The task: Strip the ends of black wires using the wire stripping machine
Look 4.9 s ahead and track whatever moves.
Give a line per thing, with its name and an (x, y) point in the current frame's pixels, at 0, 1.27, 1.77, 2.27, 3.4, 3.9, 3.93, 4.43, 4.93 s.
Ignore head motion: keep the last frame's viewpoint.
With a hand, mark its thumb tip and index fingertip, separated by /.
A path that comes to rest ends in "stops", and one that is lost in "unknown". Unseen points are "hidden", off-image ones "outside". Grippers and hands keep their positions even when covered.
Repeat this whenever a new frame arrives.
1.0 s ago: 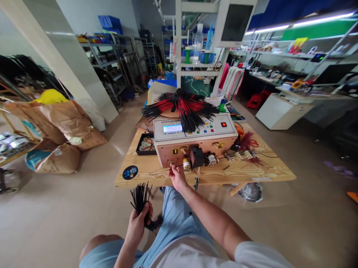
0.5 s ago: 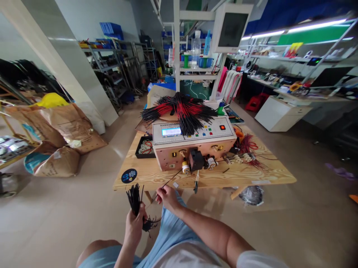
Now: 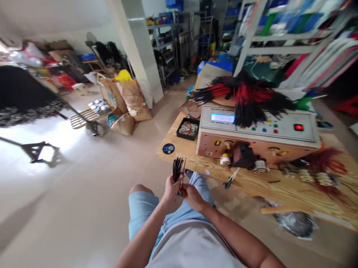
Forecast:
bundle of black wires: (177, 176) (166, 184) (167, 183) (172, 178) (169, 178) (178, 175) (178, 176) (171, 181) (169, 181)
single black wire: hidden (192, 161) (187, 170) (179, 188) hidden hidden hidden hidden hidden
single black wire: hidden hidden hidden hidden (194, 166) (179, 194) (179, 194) hidden hidden
left hand: (184, 174)/(183, 176) (170, 179)/(171, 183) (173, 177)/(173, 182) (180, 179)/(177, 185) (176, 175)/(174, 182) (185, 175)/(182, 176) (185, 175)/(183, 177) (177, 178)/(179, 179) (176, 177)/(175, 181)

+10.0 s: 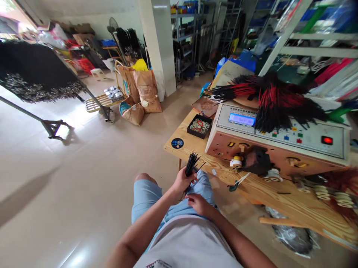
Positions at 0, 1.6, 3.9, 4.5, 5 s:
bundle of black wires: (189, 170) (184, 171) (181, 175) (173, 173) (174, 173)
left hand: (198, 175)/(194, 174) (192, 172)/(190, 176) (189, 174)/(186, 175) (181, 171)/(181, 175) (182, 172)/(181, 176)

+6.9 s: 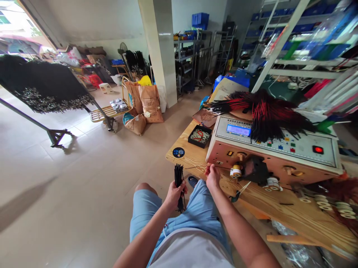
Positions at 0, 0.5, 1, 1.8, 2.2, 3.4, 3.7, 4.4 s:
bundle of black wires: (179, 183) (182, 181) (183, 181) (183, 180) (185, 179) (182, 182) (182, 183) (186, 181)
single black wire: (205, 167) (187, 189) (189, 177) hidden hidden hidden hidden hidden
single black wire: hidden hidden hidden (216, 165) (206, 172) hidden hidden hidden
single black wire: hidden hidden hidden hidden hidden (205, 163) (210, 163) (193, 182)
left hand: (186, 181)/(184, 183) (189, 179)/(187, 183) (192, 180)/(189, 179) (191, 181)/(187, 184) (194, 179)/(190, 182) (189, 183)/(187, 187) (189, 184)/(186, 188) (194, 181)/(191, 185)

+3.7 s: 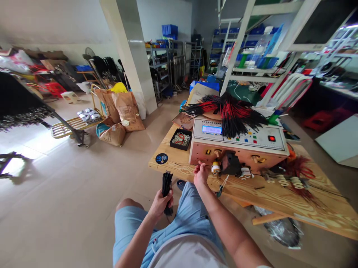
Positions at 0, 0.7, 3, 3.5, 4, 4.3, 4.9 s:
single black wire: (193, 165) (179, 187) hidden hidden hidden hidden hidden
single black wire: hidden hidden hidden hidden (198, 167) (188, 167) (173, 188)
left hand: (173, 191)/(172, 195) (179, 186)/(176, 191) (174, 190)/(170, 192) (174, 187)/(172, 191) (175, 188)/(176, 187) (171, 188)/(171, 189) (176, 187)/(172, 189)
right hand: (206, 161)/(200, 162) (175, 199)/(176, 204) (171, 204)/(171, 210) (196, 187)/(196, 187) (201, 170)/(202, 166) (202, 164)/(198, 166) (172, 201)/(173, 207)

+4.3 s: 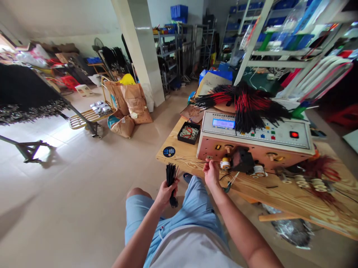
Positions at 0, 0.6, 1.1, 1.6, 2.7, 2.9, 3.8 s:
single black wire: (196, 162) (180, 181) hidden hidden hidden hidden hidden
single black wire: hidden hidden hidden (197, 159) (181, 199) hidden hidden
single black wire: (224, 176) (224, 176) (224, 176) (224, 176) (224, 176) (223, 176) (243, 187)
left hand: (178, 181)/(178, 182) (183, 180)/(179, 182) (181, 181)/(180, 185) (179, 181)/(177, 185) (186, 186)/(182, 187) (184, 184)/(182, 182) (181, 183)/(181, 182)
right hand: (210, 159)/(206, 161) (179, 193)/(180, 198) (209, 164)/(207, 162) (215, 157)/(210, 157) (186, 203)/(184, 206) (213, 184)/(210, 183) (246, 194)/(244, 189)

